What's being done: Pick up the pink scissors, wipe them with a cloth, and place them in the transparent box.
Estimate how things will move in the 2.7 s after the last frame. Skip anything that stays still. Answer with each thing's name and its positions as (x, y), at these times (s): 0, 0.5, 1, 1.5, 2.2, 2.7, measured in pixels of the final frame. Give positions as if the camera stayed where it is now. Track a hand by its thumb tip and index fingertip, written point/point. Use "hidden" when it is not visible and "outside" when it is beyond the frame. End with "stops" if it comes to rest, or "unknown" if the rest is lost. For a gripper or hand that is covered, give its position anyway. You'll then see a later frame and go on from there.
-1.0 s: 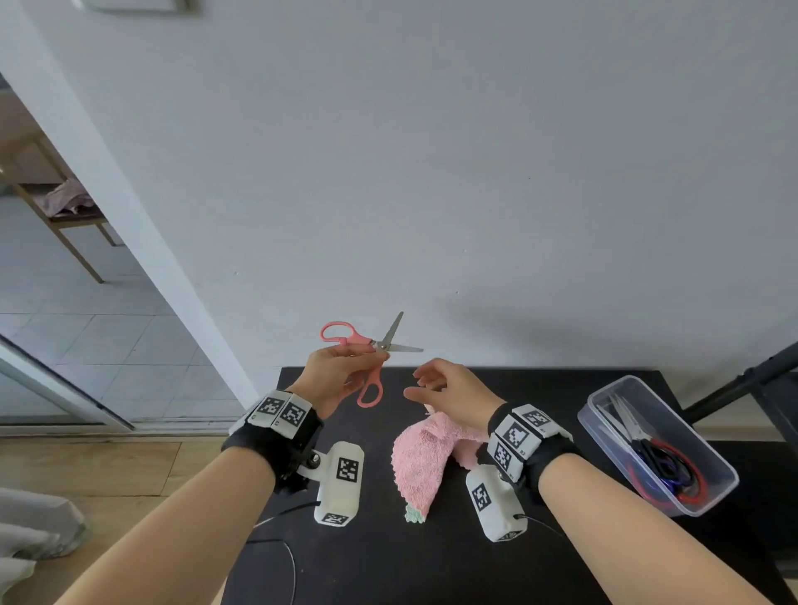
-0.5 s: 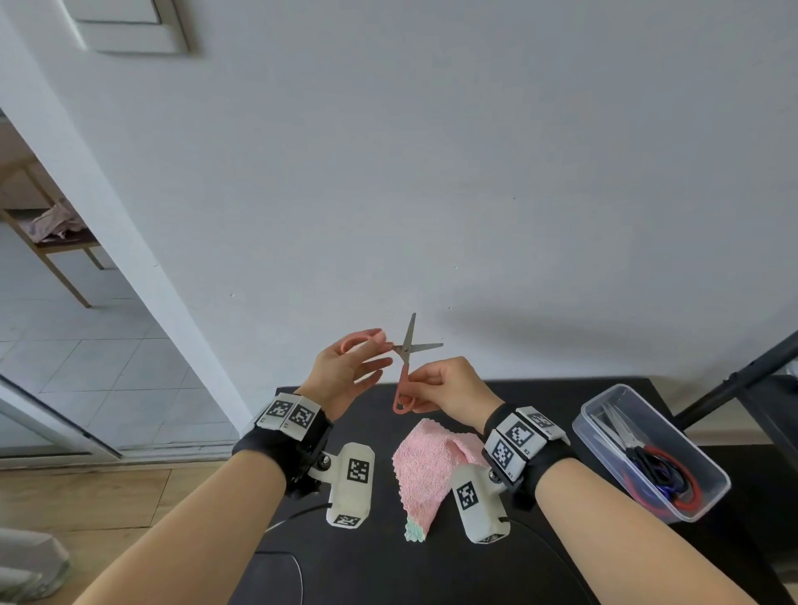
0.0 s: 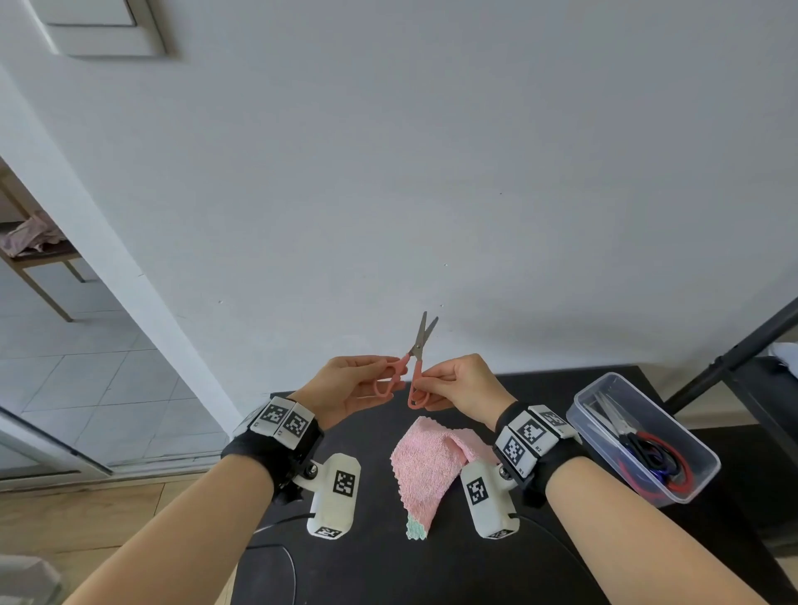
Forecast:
pink-handled scissors: (413, 359) (408, 363) (401, 365) (425, 395) (547, 431) (667, 442)
left hand: (386, 365)/(401, 364) (390, 378)/(404, 371) (394, 382)/(405, 375) (396, 408)/(400, 408) (468, 451)/(469, 459) (569, 467)/(571, 476)
right hand: (415, 382)/(411, 388) (409, 381)/(405, 385) (400, 387)/(397, 373) (425, 416)/(424, 408) (545, 442)/(547, 450) (666, 454)/(668, 462)

